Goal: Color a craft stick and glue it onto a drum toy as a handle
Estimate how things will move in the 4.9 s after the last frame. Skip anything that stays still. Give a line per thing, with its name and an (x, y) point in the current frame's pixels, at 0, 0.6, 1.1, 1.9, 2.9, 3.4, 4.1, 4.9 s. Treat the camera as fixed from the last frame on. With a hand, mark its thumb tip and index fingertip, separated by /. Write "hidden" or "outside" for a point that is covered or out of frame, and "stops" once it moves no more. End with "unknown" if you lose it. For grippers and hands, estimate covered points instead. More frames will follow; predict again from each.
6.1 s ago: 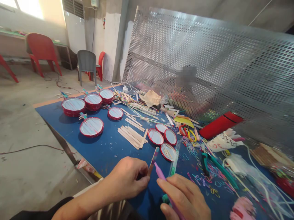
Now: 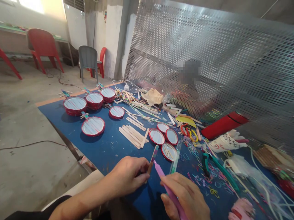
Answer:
right hand: (168, 191)/(162, 177) (169, 194)/(164, 180) (169, 195)/(162, 178) stops

